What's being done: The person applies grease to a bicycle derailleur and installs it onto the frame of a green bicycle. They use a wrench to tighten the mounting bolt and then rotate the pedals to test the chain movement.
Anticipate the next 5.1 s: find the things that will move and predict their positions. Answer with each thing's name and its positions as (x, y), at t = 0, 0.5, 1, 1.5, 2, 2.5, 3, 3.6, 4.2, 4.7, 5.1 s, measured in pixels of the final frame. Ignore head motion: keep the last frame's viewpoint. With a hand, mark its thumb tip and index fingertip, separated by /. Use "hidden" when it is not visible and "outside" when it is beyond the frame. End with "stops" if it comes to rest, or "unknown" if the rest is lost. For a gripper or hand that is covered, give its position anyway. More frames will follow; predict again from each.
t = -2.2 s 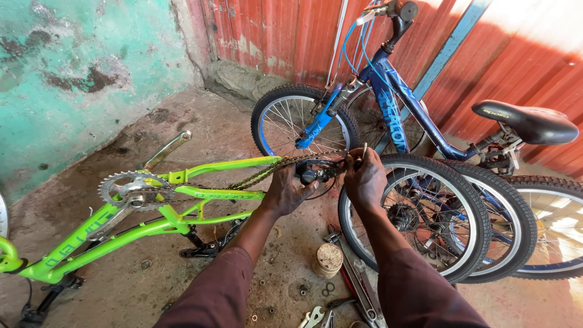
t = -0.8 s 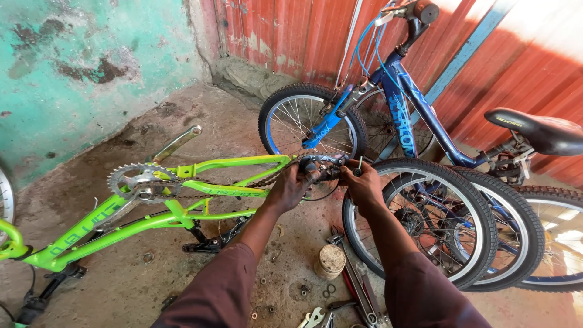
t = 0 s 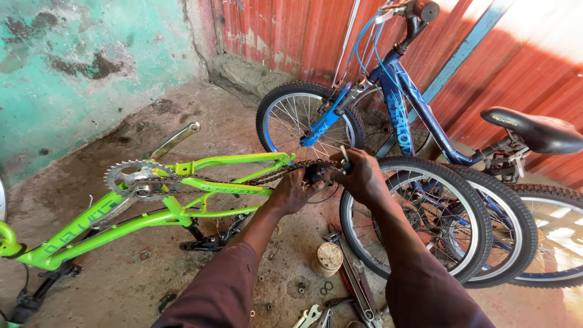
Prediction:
black rear derailleur: (319, 173) (316, 176) (323, 169) (317, 165) (311, 168) (309, 170) (312, 173) (304, 168) (312, 183) (318, 186) (304, 185)
folding hex key multi-tool: (346, 162) hidden hidden hidden hidden hidden hidden hidden (322, 184) (335, 186) (323, 186)
bicycle chain: (260, 179) (256, 182) (226, 178) (260, 180) (262, 185) (265, 186) (268, 187) (259, 183) (260, 193) (256, 178) (255, 199)
black derailleur cable: (325, 199) (315, 205) (304, 204) (301, 204) (301, 203) (299, 203) (301, 204) (294, 199) (299, 208) (298, 209) (279, 191)
left hand: (324, 180)/(311, 181) (324, 181)/(311, 185) (278, 182)/(282, 184) (245, 194)/(236, 189) (248, 196)/(236, 193) (253, 197)/(245, 177) (254, 196)/(240, 192) (253, 196)/(239, 191) (253, 195)/(240, 191) stops
right hand: (326, 175)/(334, 167) (316, 188)/(327, 182) (320, 183)/(330, 171) (314, 182)/(326, 169) (313, 182)/(321, 170) (310, 186)/(317, 172) (313, 189)/(322, 167) (305, 184)/(315, 165) (298, 192)/(310, 192) (314, 182)/(323, 190) (289, 199)/(305, 191)

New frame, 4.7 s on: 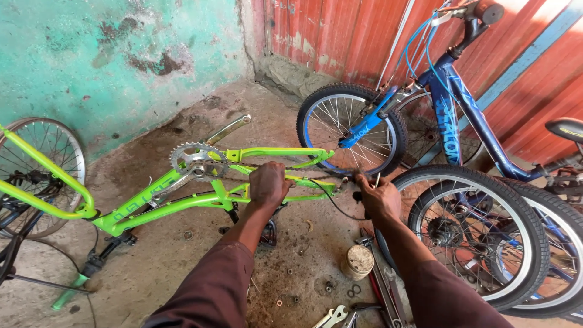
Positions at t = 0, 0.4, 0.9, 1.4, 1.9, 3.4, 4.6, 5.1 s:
black rear derailleur: (357, 183) (344, 180) (343, 180) (340, 168) (344, 183) (347, 183) (349, 179) (351, 175)
folding hex key multi-tool: (374, 185) (362, 184) (347, 183) (345, 176) hidden hidden hidden hidden
bicycle chain: (297, 170) (295, 188) (297, 188) (298, 175) (301, 188) (301, 187) (254, 166) (260, 165)
black derailleur cable: (334, 204) (319, 184) (329, 198) (317, 180) (317, 181) (318, 181) stops
left hand: (291, 183)/(280, 181) (290, 182)/(280, 179) (291, 182)/(280, 178) (293, 182)/(282, 178) (292, 180)/(282, 178) (293, 181)/(283, 180) (302, 181)/(297, 169) (316, 174)/(313, 176)
right hand: (353, 179)/(361, 188) (329, 192)/(344, 186) (330, 181)/(344, 187) (326, 184)/(339, 174) (324, 195)/(341, 196) (330, 191)/(345, 195) (331, 184)/(346, 194) (330, 181)/(346, 192)

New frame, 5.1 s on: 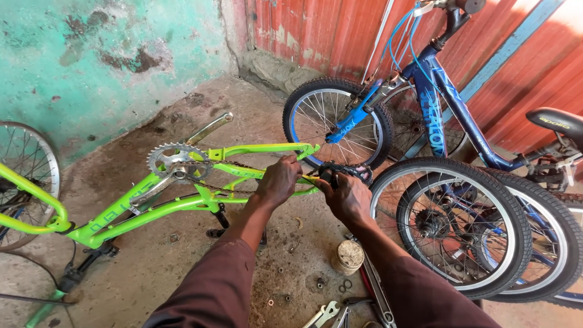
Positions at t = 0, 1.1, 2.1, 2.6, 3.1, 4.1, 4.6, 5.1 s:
black rear derailleur: (337, 174) (331, 161) (330, 174) (324, 175) (307, 180) (325, 160) (333, 160) (345, 173)
folding hex key multi-tool: hidden hidden hidden (325, 184) (343, 186) (354, 194) (358, 196) (367, 207)
bicycle chain: (243, 167) (233, 165) (240, 168) (239, 168) (230, 165) (235, 166) (240, 168) (261, 168)
black derailleur cable: (309, 180) (309, 187) hidden hidden (295, 203) (313, 201) (323, 194) (282, 190)
left hand: (302, 173)/(299, 175) (296, 169)/(290, 170) (327, 166)/(326, 166) (323, 161)/(322, 163) (307, 172)/(308, 171) (316, 151)/(307, 173) (341, 167)/(328, 160) (344, 184)/(340, 183)
right hand: (316, 181)/(332, 191) (314, 165)/(330, 182) (304, 192)/(314, 185) (311, 193)/(312, 177) (321, 189)/(325, 167) (346, 161)/(349, 167) (349, 163)/(353, 166) (333, 183)/(344, 161)

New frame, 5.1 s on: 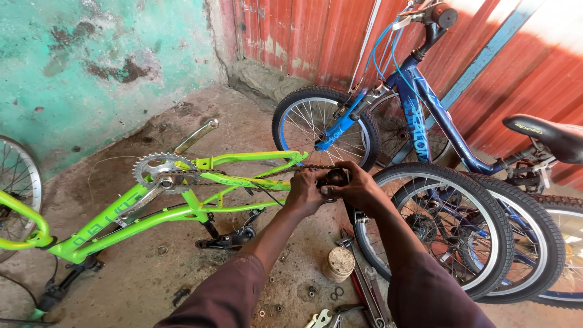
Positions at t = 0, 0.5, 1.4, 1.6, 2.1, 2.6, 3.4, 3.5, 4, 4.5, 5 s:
folding hex key multi-tool: (356, 211) (357, 206) (353, 207) (350, 208) (350, 207) (352, 205) (356, 203) (357, 202) (338, 222) (332, 212) (332, 209)
bicycle chain: (251, 175) (255, 172) (249, 172) (248, 172) (247, 174) (238, 171) (244, 191) (243, 190) (239, 173) (246, 173) (246, 173)
black derailleur cable: (271, 196) (311, 203) (317, 203) (316, 202) (318, 203) (313, 198) (316, 200) (316, 201) (315, 203) (317, 199) (317, 199)
left hand: (333, 189)/(329, 188) (303, 191)/(301, 174) (322, 188)/(315, 180) (319, 188)/(312, 185) (318, 184)/(311, 185) (318, 172)/(312, 176) (332, 173)/(320, 175) (330, 167)/(319, 173) (328, 168)/(317, 175) (334, 175)/(327, 159) (331, 193)/(323, 163)
right hand: (322, 188)/(333, 166) (328, 185)/(335, 166) (323, 182)/(334, 165) (322, 181)/(336, 165) (320, 182)/(334, 163) (321, 187)/(328, 158) (328, 184)/(330, 157) (332, 179)/(341, 157) (350, 192)/(347, 195) (336, 187)/(337, 189) (339, 185)/(342, 184)

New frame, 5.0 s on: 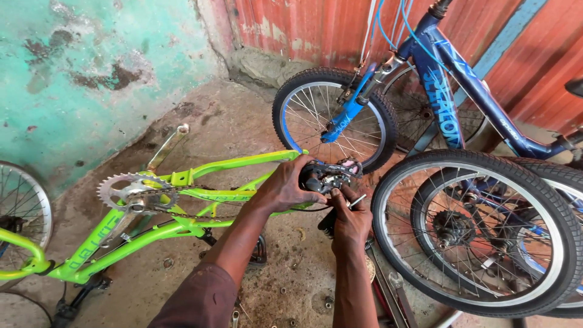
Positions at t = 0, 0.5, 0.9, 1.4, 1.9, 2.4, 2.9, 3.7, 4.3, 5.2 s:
black rear derailleur: (324, 177) (326, 183) (328, 176) (328, 179) (328, 181) (334, 183) stops
black derailleur cable: (310, 210) (309, 212) (310, 211) (304, 211) (308, 209) (303, 221) (295, 222) (305, 216) (304, 218) (299, 223)
left hand: (324, 203)/(314, 166) (327, 209)/(329, 162) (328, 187)/(319, 158) (325, 201)/(321, 162) (325, 203)/(327, 158) (311, 197)/(314, 186) (314, 195)/(315, 190) (320, 194)/(311, 191) (319, 196)/(311, 191) (313, 197)/(314, 193)
right hand: (336, 190)/(341, 188) (333, 194)/(337, 192) (330, 196)/(335, 194) (330, 200)/(328, 198) (338, 191)/(337, 196) (346, 192)/(343, 197) (339, 192)/(337, 198) (347, 191)/(347, 192) (347, 192)/(343, 194) (345, 188)/(337, 194)

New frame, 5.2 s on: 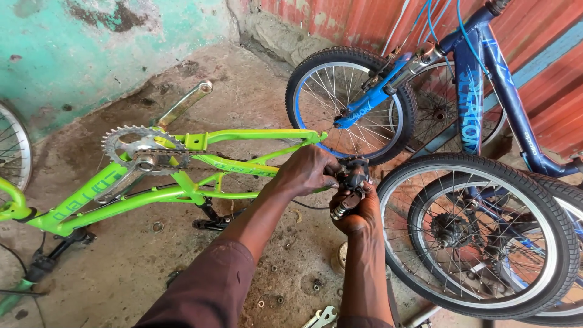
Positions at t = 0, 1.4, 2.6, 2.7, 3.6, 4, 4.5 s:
lime green bicycle frame: (186, 183) (183, 183) (182, 185) (183, 184) (186, 187) (190, 187) (197, 192)
black derailleur cable: (312, 207) (317, 200) (314, 201) (315, 201) (331, 194) (329, 192) (335, 195)
left hand: (332, 183)/(333, 178) (339, 179)/(330, 173) (336, 178)/(342, 172) (336, 179)/(341, 173) (339, 176)/(327, 179) (349, 169)/(331, 175) (345, 182)/(328, 176)
right hand: (363, 178)/(353, 183) (366, 174)/(363, 172) (366, 177)/(356, 173) (367, 177)/(356, 173) (370, 172)/(359, 180) (367, 172)/(362, 179) (369, 175)/(364, 177)

